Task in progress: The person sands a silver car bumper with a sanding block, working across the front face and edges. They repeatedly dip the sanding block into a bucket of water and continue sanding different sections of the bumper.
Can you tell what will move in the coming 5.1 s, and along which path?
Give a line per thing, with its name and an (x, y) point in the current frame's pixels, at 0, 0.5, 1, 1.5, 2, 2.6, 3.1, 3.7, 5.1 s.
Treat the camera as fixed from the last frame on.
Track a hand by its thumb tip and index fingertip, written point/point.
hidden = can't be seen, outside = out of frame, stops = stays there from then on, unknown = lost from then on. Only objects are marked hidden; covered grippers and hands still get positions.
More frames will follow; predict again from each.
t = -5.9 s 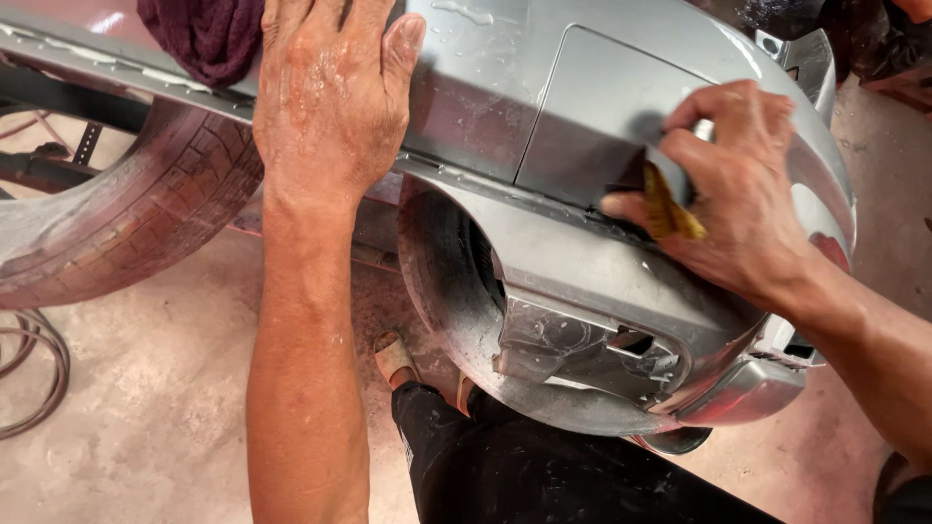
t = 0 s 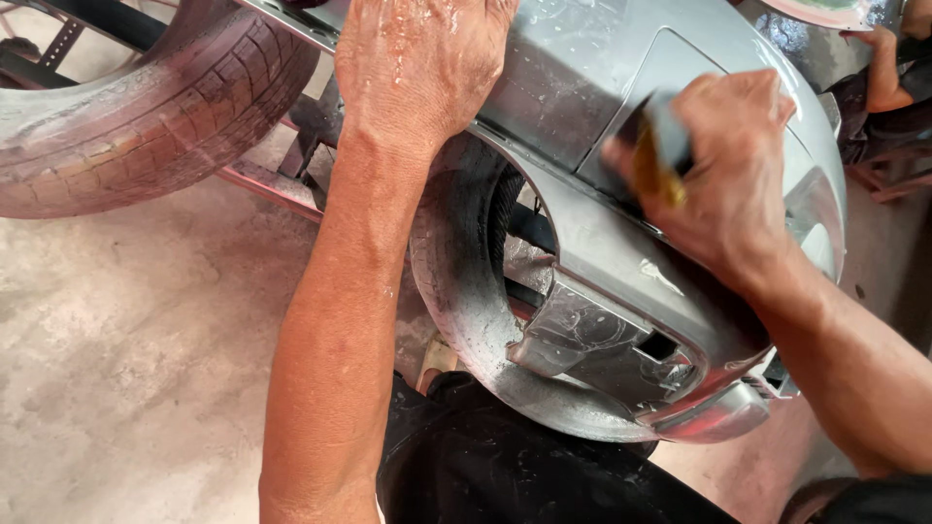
gray and yellow folded sandpaper: (655, 148) (675, 125) (713, 159) (680, 94) (619, 208) (662, 174) (619, 169) (701, 172) (678, 95)
right hand: (622, 152)/(666, 155) (616, 135)/(658, 136) (626, 157)/(694, 151) (640, 129)/(681, 106) (652, 195)/(626, 121) (640, 197)/(651, 82) (642, 208)/(634, 99) (692, 160)/(687, 125) (630, 131)/(671, 121)

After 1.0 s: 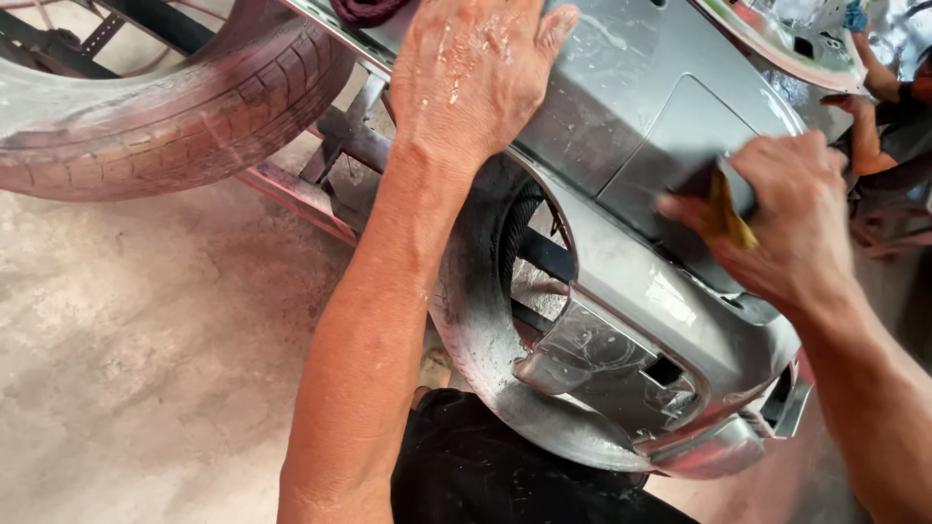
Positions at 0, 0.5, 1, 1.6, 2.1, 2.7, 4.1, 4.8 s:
gray and yellow folded sandpaper: (724, 201) (695, 139) (632, 239) (673, 211) (632, 203) (710, 213) (693, 140) (675, 145)
left hand: (564, 5)/outside (554, 23)/(534, 3) (537, 28)/outside (527, 29)/outside (531, 26)/outside (531, 17)/outside (555, 15)/outside (558, 15)/outside
right hand: (641, 192)/(705, 192) (655, 168)/(695, 150) (663, 230)/(644, 160) (651, 231)/(669, 126) (651, 242)/(652, 140) (702, 201)/(698, 168) (646, 169)/(684, 163) (642, 179)/(692, 168)

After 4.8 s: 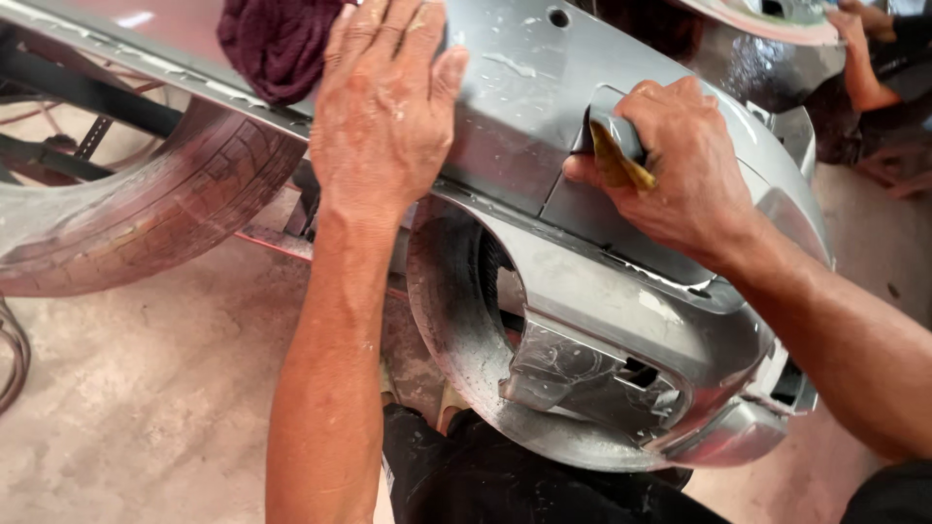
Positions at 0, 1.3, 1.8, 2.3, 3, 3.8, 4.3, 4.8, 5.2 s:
gray and yellow folded sandpaper: (610, 146) (646, 241) (697, 250) (683, 244) (704, 193) (646, 229) (667, 230) (702, 172) (518, 221)
left hand: (466, 52)/outside (456, 62)/(440, 16) (461, 49)/(436, 17) (465, 47)/(435, 5) (475, 57)/(438, 2) (472, 58)/(440, 21) (466, 56)/(433, 0) (438, 63)/(419, 16) (418, 70)/(401, 25)
right hand: (585, 183)/(632, 164) (624, 253)/(657, 234) (620, 244)/(662, 226) (630, 248)/(668, 231) (622, 207)/(669, 185) (585, 224)/(626, 201) (612, 225)/(647, 207) (674, 208)/(689, 136) (549, 237)/(535, 152)

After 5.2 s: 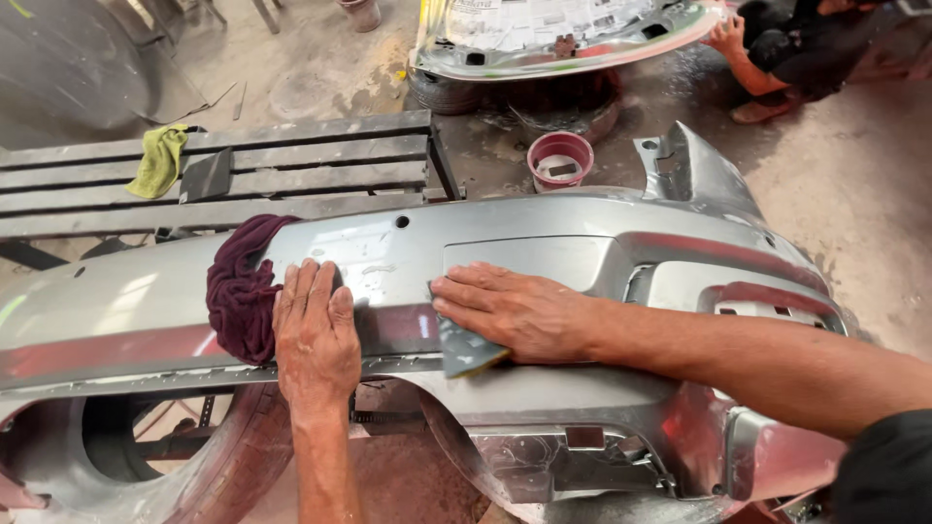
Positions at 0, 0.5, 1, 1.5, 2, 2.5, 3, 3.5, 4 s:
gray and yellow folded sandpaper: (466, 344) (500, 309) (453, 283) (486, 304) (492, 304) (454, 332) (509, 315) (576, 278) (752, 345)
maroon cloth: (243, 290) (243, 290) (243, 290) (268, 227) (247, 234) (228, 240) (228, 245) (215, 246) (195, 290)
left hand: (344, 289)/(329, 264) (349, 286)/(330, 261) (354, 284)/(343, 263) (318, 246)/(291, 245) (246, 242)/(232, 260) (246, 243)/(219, 232) (238, 246)/(219, 230) (239, 210)/(211, 195) (507, 313)/(521, 264)
right hand: (502, 340)/(448, 293) (525, 320)/(469, 270) (488, 288)/(421, 248) (522, 323)/(433, 262) (537, 318)/(453, 266) (484, 340)/(425, 282) (512, 316)/(505, 267) (572, 301)/(580, 251) (715, 347)/(710, 319)

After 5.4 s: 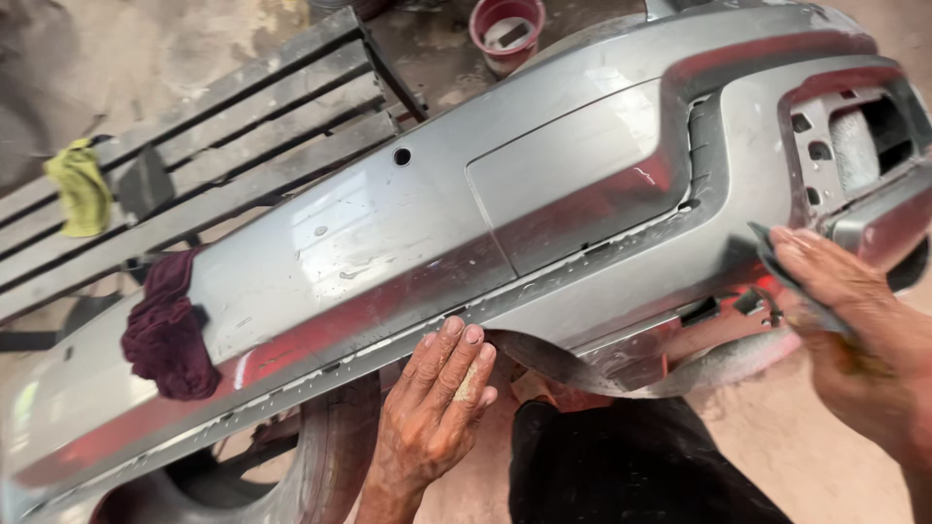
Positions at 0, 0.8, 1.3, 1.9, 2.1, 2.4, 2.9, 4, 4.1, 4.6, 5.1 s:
gray and yellow folded sandpaper: (798, 288) (769, 392) (780, 247) (614, 306) (599, 299) (620, 282) (901, 272) (697, 363) (703, 351) (704, 368) (698, 363)
left hand: (494, 381)/(489, 345) (579, 387)/(588, 349) (513, 409)/(491, 379) (533, 445)/(514, 419) (530, 440)/(510, 413) (573, 402)/(544, 362) (697, 341)/(664, 272) (672, 291)/(656, 243) (674, 293)/(655, 244) (686, 292)/(665, 240) (706, 291)/(692, 237)
right hand: (792, 309)/(791, 248) (743, 382)/(744, 349) (722, 281)/(730, 237) (581, 333)/(598, 294) (598, 319)/(586, 293) (632, 299)/(646, 275) (856, 267)/(859, 259) (696, 395)/(744, 328) (696, 389)/(752, 324) (686, 395)/(748, 338) (691, 345)/(762, 319)

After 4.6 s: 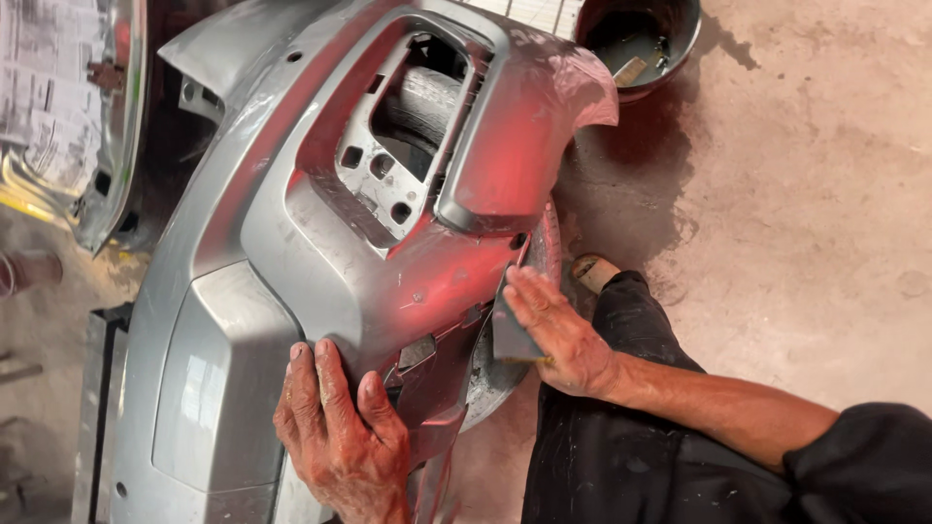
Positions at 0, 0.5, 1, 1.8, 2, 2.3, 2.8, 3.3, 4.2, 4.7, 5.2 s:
gray and yellow folded sandpaper: (514, 327) (501, 333) (502, 282) (468, 313) (478, 322) (468, 310) (437, 354) (371, 313) (340, 281) (329, 267) (357, 309)
right hand: (535, 346)/(507, 287) (493, 317)/(501, 265) (531, 301)/(501, 244) (511, 324)/(457, 275) (513, 326)/(451, 271) (504, 313)/(439, 259) (473, 349)/(400, 296) (432, 315)/(352, 259) (394, 286)/(313, 234) (402, 294)/(322, 240) (404, 302)/(323, 245)

